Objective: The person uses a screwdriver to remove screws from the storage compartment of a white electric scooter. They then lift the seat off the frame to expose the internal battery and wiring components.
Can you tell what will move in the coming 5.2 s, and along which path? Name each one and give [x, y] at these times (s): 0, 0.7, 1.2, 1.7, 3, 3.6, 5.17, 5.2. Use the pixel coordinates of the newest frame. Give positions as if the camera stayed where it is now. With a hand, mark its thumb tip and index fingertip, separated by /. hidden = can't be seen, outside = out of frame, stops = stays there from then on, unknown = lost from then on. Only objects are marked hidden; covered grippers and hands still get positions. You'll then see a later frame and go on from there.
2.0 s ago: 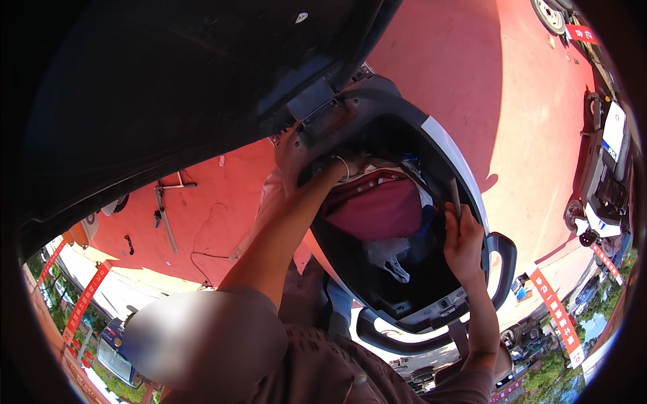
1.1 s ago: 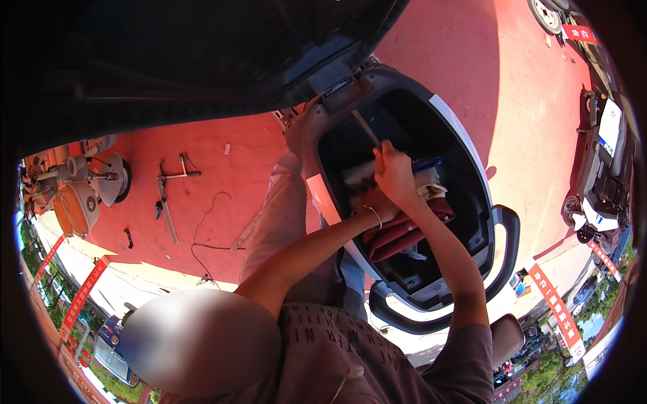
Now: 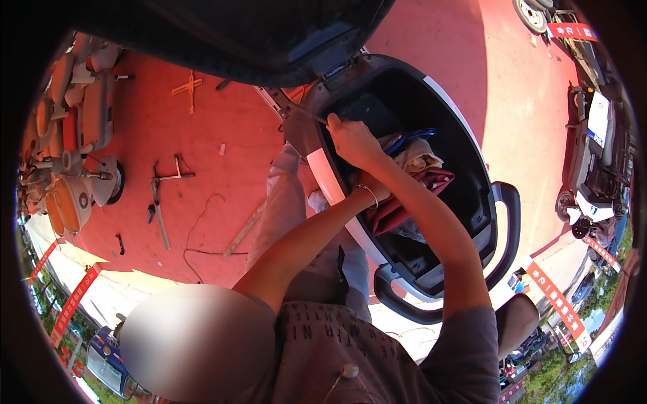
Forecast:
T-handle socket wrench: [313, 114] [355, 126] [355, 98] [374, 130] [355, 111] [353, 120] [363, 109] [362, 108]
maroon fabric bag: [409, 202] [386, 148] stops
left hand: [398, 178]/[391, 169] [335, 119]/[324, 110] [345, 147]/[345, 148] [300, 113]/[306, 111] [307, 131]/[321, 123] [310, 92]/[323, 78] [337, 127]/[330, 124] [339, 128]/[333, 127]
right hand: [334, 131]/[337, 127] [395, 129]/[388, 137] [367, 68]/[353, 82] [307, 117]/[329, 121] [405, 113]/[400, 115] [309, 114]/[309, 101] [389, 98]/[393, 99] [388, 92]/[390, 97]

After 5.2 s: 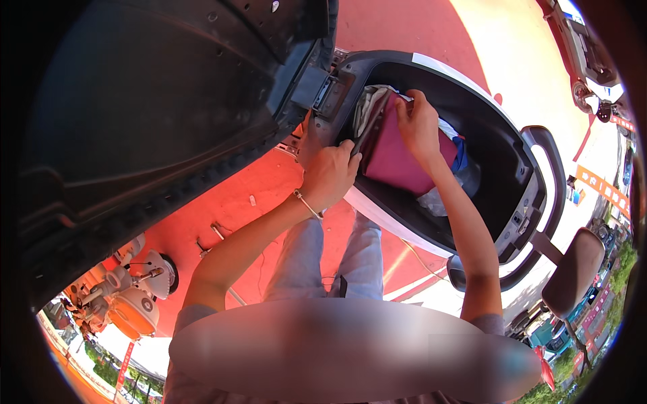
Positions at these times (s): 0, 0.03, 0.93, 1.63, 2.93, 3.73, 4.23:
T-handle socket wrench: [372, 123] [371, 124] [363, 120] [356, 106] [357, 99] [371, 137] [379, 106]
left hand: [356, 155]/[348, 154] [358, 155]/[352, 155] [348, 129]/[353, 122] [352, 129]/[353, 122] [356, 118]/[360, 115] [358, 120]/[364, 118] [359, 124]/[365, 120]
right hand: [391, 100]/[395, 99] [387, 94]/[391, 97] [391, 166]/[394, 162] [378, 154]/[362, 167] [350, 97]/[333, 98] [390, 145]/[389, 153] [397, 139]/[396, 130]

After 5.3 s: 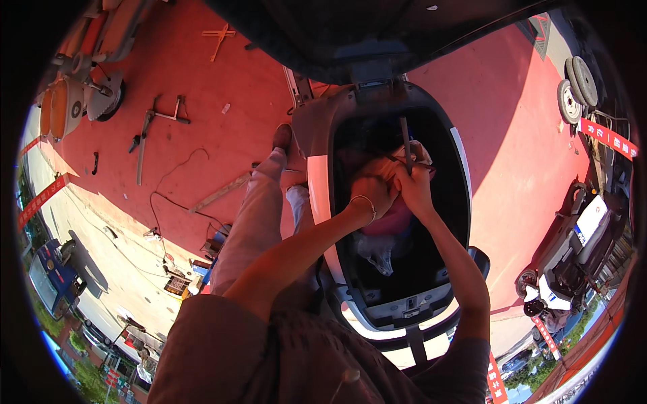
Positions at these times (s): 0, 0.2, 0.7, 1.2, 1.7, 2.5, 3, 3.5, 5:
T-handle socket wrench: [406, 149] [412, 148] [424, 296] [413, 247] [343, 188] [249, 223] [184, 91] [195, 115] [195, 115]
black under-seat storage bin: [399, 212] [399, 212] [399, 212] [399, 212] [399, 212] [399, 212] [399, 212] [399, 191] [391, 192]
maroon fabric bag: [392, 210] [386, 193] [381, 176] [383, 158] [387, 169] stops
left hand: [396, 187]/[382, 185] [381, 167]/[365, 147] [385, 247]/[402, 236] [360, 191]/[368, 195] [353, 195]/[364, 194] [212, 275]/[243, 265] [161, 109]/[164, 112] unknown
right hand: [397, 166]/[394, 176] [413, 172]/[412, 181] [445, 340]/[439, 332] [424, 286]/[417, 288] [358, 243]/[368, 238] [216, 313]/[223, 307] [260, 238]/[268, 238] [417, 316]/[415, 316] [415, 297]/[411, 299]

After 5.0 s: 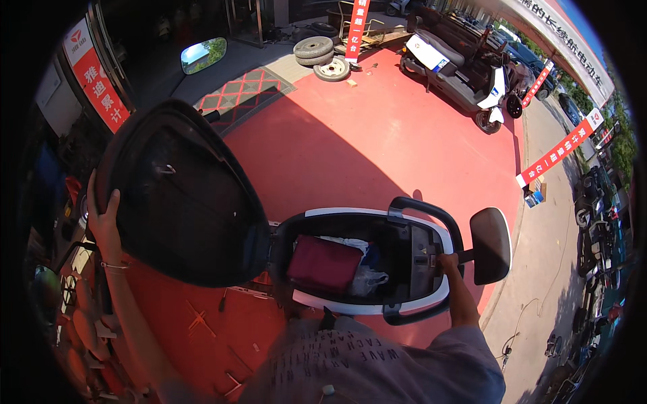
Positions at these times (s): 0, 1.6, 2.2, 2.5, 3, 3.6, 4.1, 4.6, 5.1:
dark scooter seat: [182, 197] [187, 220] [201, 201] stops
black under-seat storage bin: [359, 259] [358, 264] [359, 263] [361, 259] [361, 263] [367, 273] [365, 271] [370, 281] [367, 273]
left hand: [111, 188]/[96, 169] [99, 208]/[87, 204] [441, 257]/[442, 255] [438, 258]/[442, 258] stops

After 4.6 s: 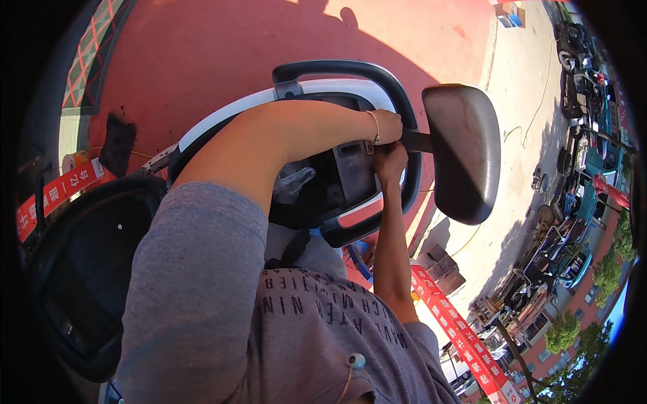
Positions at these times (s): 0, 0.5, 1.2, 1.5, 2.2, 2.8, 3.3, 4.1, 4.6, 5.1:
dark scooter seat: [89, 271] [89, 271] [89, 271] [89, 271] [89, 271] [94, 299] [111, 332] [225, 187] [279, 155] [262, 182]
black under-seat storage bin: [298, 172] [290, 165] [306, 171] [306, 167] [276, 164] [276, 154] [260, 180] hidden hidden hidden
left hand: [389, 135]/[388, 133] [384, 136]/[382, 134] [387, 131]/[388, 128] [379, 136]/[384, 133] [385, 134]/[389, 131] [86, 356]/[79, 354] unknown
right hand: [379, 140]/[386, 141] [374, 142]/[386, 141] [368, 131]/[385, 133] [375, 140]/[382, 141] [375, 132]/[384, 129] [383, 126]/[386, 128] [391, 148]/[388, 141] [418, 150]/[381, 187] [431, 149]/[399, 124] [407, 246]/[432, 166]

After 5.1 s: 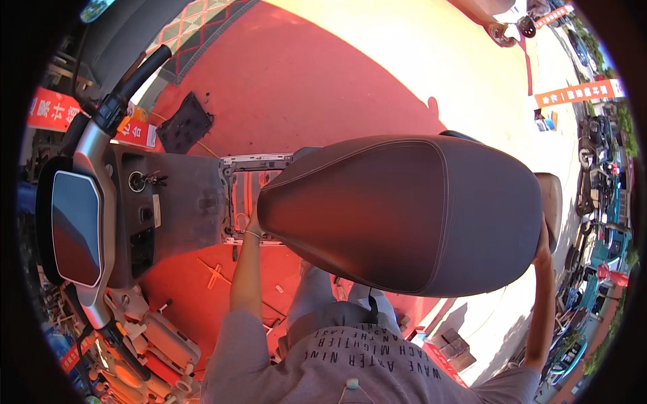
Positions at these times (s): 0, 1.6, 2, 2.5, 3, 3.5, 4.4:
dark scooter seat: [404, 214] [366, 394] [317, 375] [307, 366] [315, 369] [309, 378] [309, 378]
right hand: [521, 260]/[537, 210] outside outside outside/[268, 397] [291, 391]/[284, 389] [342, 367]/[338, 364] [372, 231]/[376, 232]

